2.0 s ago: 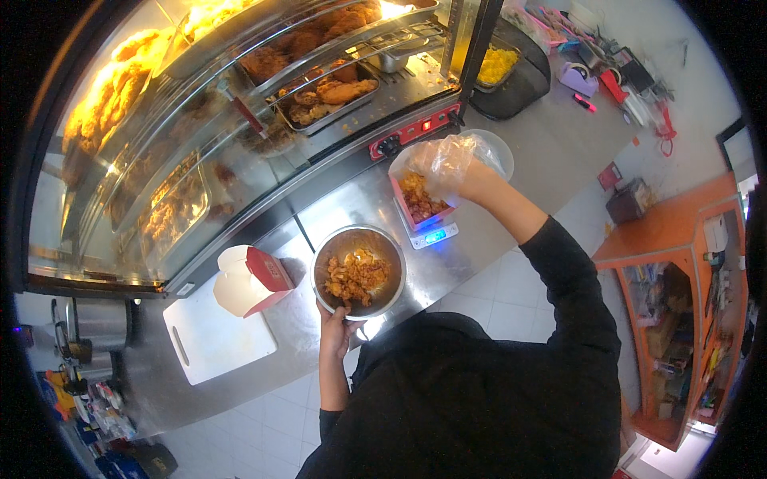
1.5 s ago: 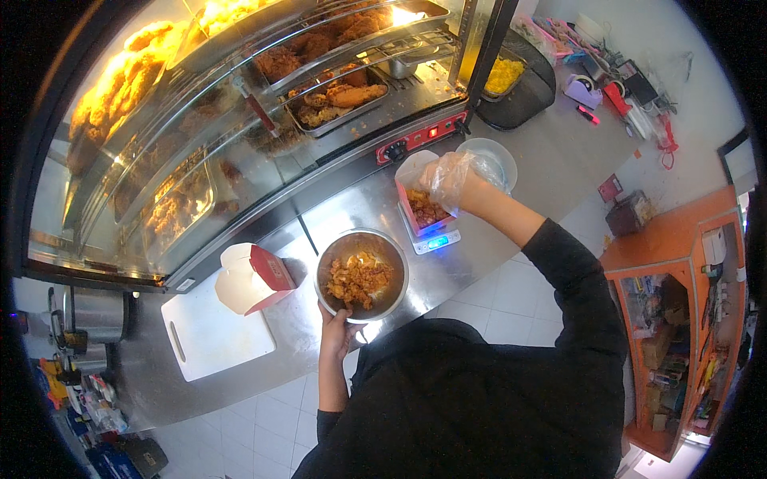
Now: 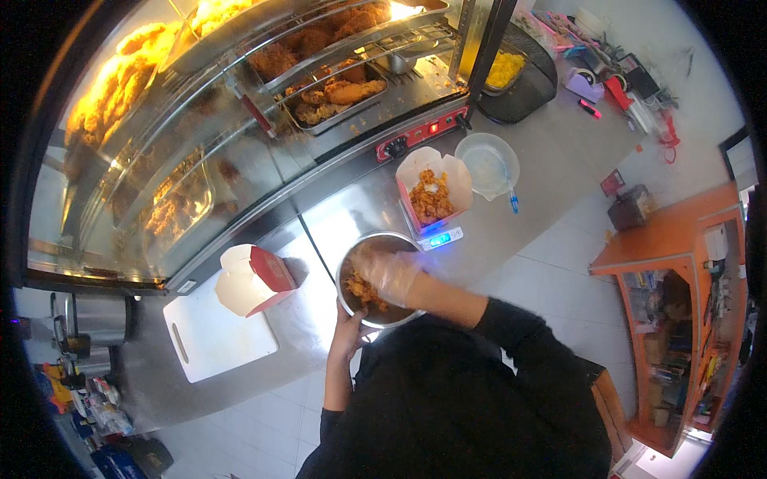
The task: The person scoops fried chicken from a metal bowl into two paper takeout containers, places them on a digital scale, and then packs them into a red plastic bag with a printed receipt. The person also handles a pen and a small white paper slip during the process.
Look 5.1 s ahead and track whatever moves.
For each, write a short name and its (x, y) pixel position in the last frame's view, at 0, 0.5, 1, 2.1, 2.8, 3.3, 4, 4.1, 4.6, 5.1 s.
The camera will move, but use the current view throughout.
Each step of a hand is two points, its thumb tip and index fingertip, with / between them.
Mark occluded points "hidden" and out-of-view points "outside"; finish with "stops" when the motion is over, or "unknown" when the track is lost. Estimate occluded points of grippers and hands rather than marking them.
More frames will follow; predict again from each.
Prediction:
round metal bowl: (381, 280) (399, 291) (399, 291) (399, 291) (399, 291) (399, 291) (399, 291) (399, 291) (392, 278) (394, 276)
red and white paper takeout box: (433, 189) (431, 187) (304, 240) hidden (304, 245) stops
red and white paper takeout box: (254, 280) (254, 280) (254, 280) (292, 247) (456, 191) (438, 188) stops
handful of fried chicken pieces: (366, 287) (378, 291) (389, 293) (387, 297) (382, 292) (371, 292) (373, 294) (377, 287) (385, 277) (386, 276)
left hand: (366, 310)/(347, 289) (415, 199)/(391, 181) (281, 257)/(289, 257) (254, 226)/(254, 227) (442, 224)/(454, 205) (461, 269)/(449, 238) (467, 269)/(460, 237) (477, 279)/(474, 247) (346, 296)/(352, 288) (354, 292)/(360, 282)

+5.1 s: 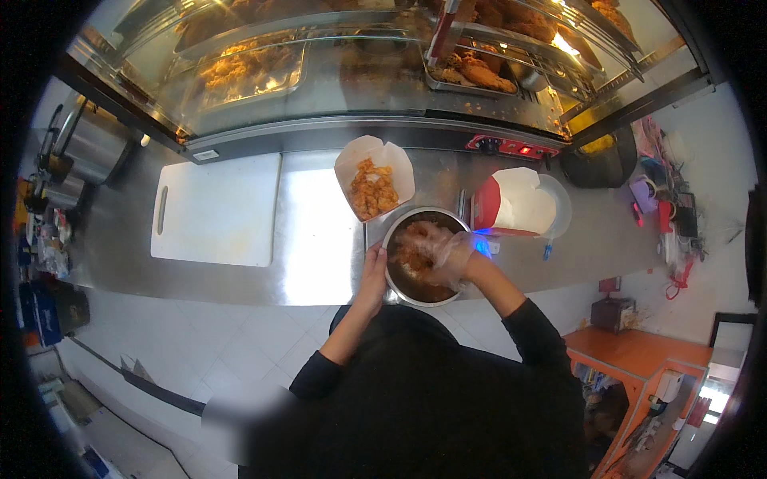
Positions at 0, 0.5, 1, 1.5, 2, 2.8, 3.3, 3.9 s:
handful of fried chicken pieces: (417, 251) (422, 254) (445, 248) (523, 198) (518, 207) stops
left hand: (382, 249)/(388, 242) (388, 246)/(394, 240) (400, 255)/(398, 241) (402, 253)/(400, 234) (396, 257)/(392, 238) (389, 254)/(386, 239) (391, 251)/(387, 235) (391, 242)/(395, 232)
right hand: (421, 270)/(403, 241) (420, 274)/(405, 255) (448, 260)/(440, 231) (520, 218)/(509, 185) (538, 201)/(537, 182) (422, 253)/(418, 226) (397, 264)/(395, 245) (535, 203)/(536, 192)

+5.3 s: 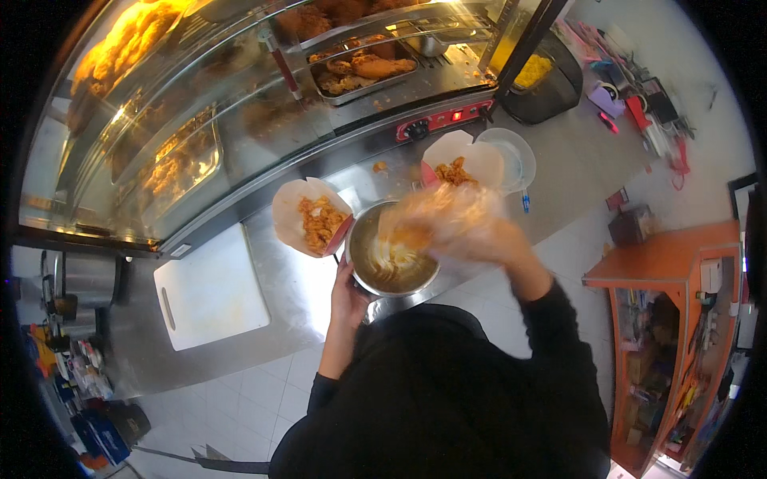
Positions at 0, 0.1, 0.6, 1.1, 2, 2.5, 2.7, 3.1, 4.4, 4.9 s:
round metal bowl: (392, 248) (394, 247) (398, 242) (404, 238) (379, 278) (295, 322) (275, 322) (187, 306) (141, 271) (127, 278)
left hand: (350, 265)/(348, 250) (364, 269)/(358, 249) (373, 267)/(358, 244) (380, 266)/(365, 246) (360, 312)/(335, 293) (293, 362)/(267, 356) (272, 362)/(248, 355) (181, 336)/(177, 332) (130, 289)/(126, 303) (79, 193)/(101, 128)
right hand: (427, 236)/(408, 219) (405, 254)/(397, 245) (379, 164)/(385, 158) (384, 159)/(386, 156) (368, 307)/(369, 294) (285, 349)/(275, 327) (266, 348)/(257, 328) (186, 323)/(184, 312) (257, 332)/(258, 316) (380, 298)/(382, 286)

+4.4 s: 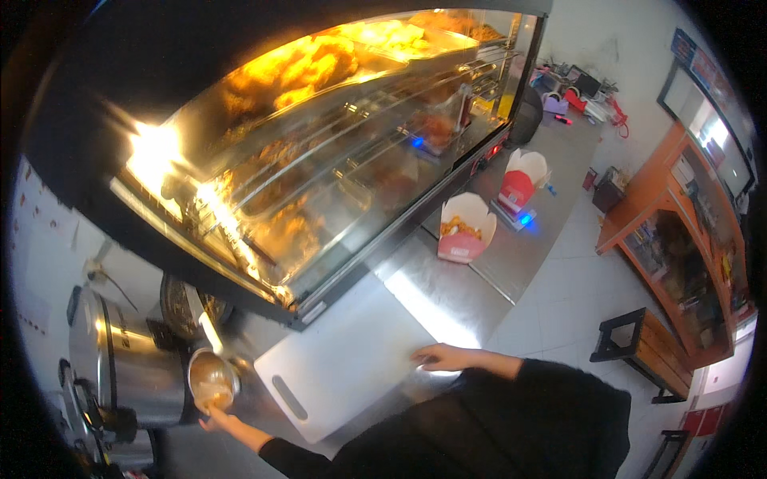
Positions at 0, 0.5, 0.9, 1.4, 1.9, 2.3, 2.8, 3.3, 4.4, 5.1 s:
red and white paper takeout box: (465, 229) (465, 229) (465, 229) (465, 229) (465, 229) (465, 229) (442, 250) (510, 198) (570, 131) (570, 131)
red and white paper takeout box: (523, 181) (523, 181) (523, 181) (523, 181) (523, 181) (523, 181) (515, 187) (560, 152) (569, 122) (569, 122)
white printed receipt: hidden outside outside (482, 74) (522, 62) (519, 53) (417, 285) (470, 200) (574, 96) (583, 92)
black mesh food cover: (525, 116) (525, 116) (525, 116) (525, 116) (525, 116) (525, 116) (525, 116) (525, 116) (525, 116) (505, 88)
sliding glass door with red handle: (461, 110) (461, 110) (482, 112) (501, 113) (535, 107) (527, 100) (526, 82) stops
handful of fried chicken pieces: (525, 185) (525, 185) (525, 185) (525, 185) (525, 185) (525, 185) (520, 190) (554, 149) (567, 128) (567, 128)
left hand: (205, 398)/(200, 416) (374, 142)/(360, 109) (525, 11)/outside (501, 81)/(479, 71) (554, 90)/(532, 63) (548, 89)/(522, 62) (422, 253)/(403, 277) (485, 210)/(466, 219) (602, 113)/(576, 108) (600, 100)/(585, 101)
right hand: (422, 371)/(412, 360) (511, 290)/(507, 282) (548, 297)/(543, 292) (565, 247)/(560, 243) (538, 234)/(534, 215) (540, 225)/(534, 192) (533, 208)/(501, 174) (564, 169)/(555, 142) (537, 116)/(528, 121) (551, 91)/(539, 79)

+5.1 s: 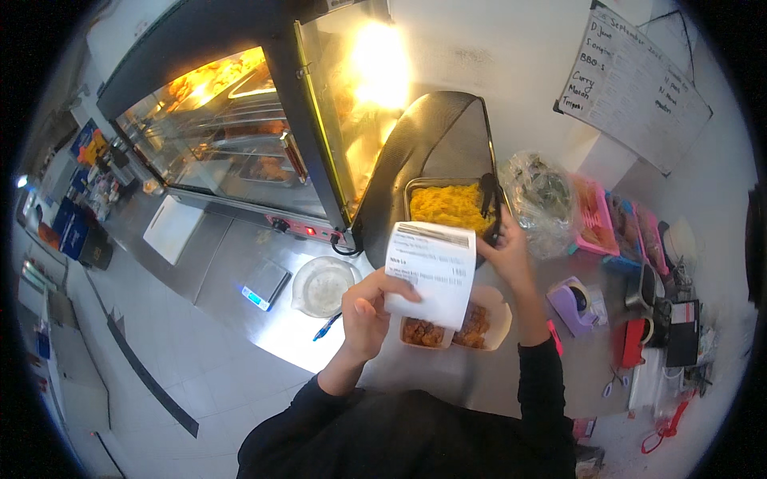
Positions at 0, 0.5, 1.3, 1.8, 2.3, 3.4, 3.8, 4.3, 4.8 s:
white printed receipt: (430, 274) (403, 239) (444, 246) outside outside hidden (622, 446) (523, 373) (509, 375)
blue pen: (327, 326) (327, 326) (327, 326) (327, 326) (327, 326) (327, 326) (327, 326) (327, 326) (336, 312)
black mesh food cover: (434, 180) (438, 180) (466, 210) stops
left hand: (355, 307)/(413, 292) (325, 276)/(399, 239) (399, 305)/(416, 260) (640, 433)/(650, 415) unknown
right hand: (474, 236)/(487, 203) (493, 242)/(508, 212) (525, 297)/(518, 282) outside outside unknown

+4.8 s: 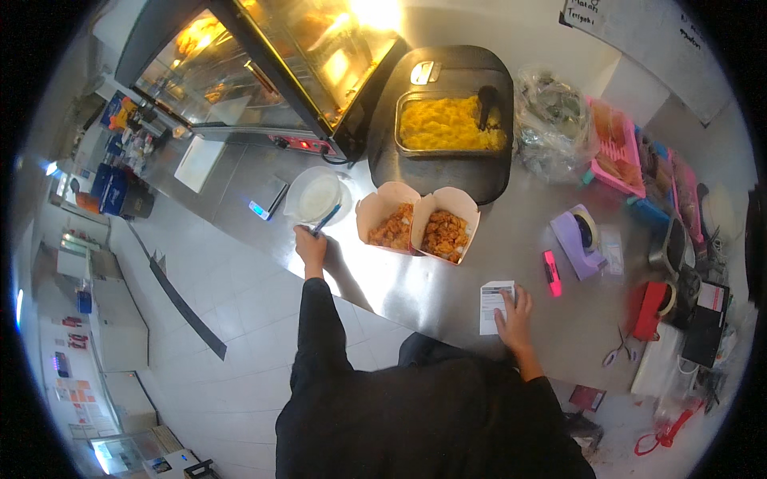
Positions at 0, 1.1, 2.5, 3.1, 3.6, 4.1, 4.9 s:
blue pen: (325, 219) (471, 297) (459, 313) (494, 300) (494, 300) hidden hidden
left hand: (313, 233)/(304, 227) (447, 286)/(461, 276) (466, 294)/(463, 287) (470, 302)/(469, 275) (554, 319)/(568, 336) outside outside
right hand: (497, 310)/(503, 292) (472, 324)/(498, 291) (470, 329)/(494, 291) (488, 345)/(503, 287) (514, 369)/(545, 361) (440, 478)/(437, 477) outside

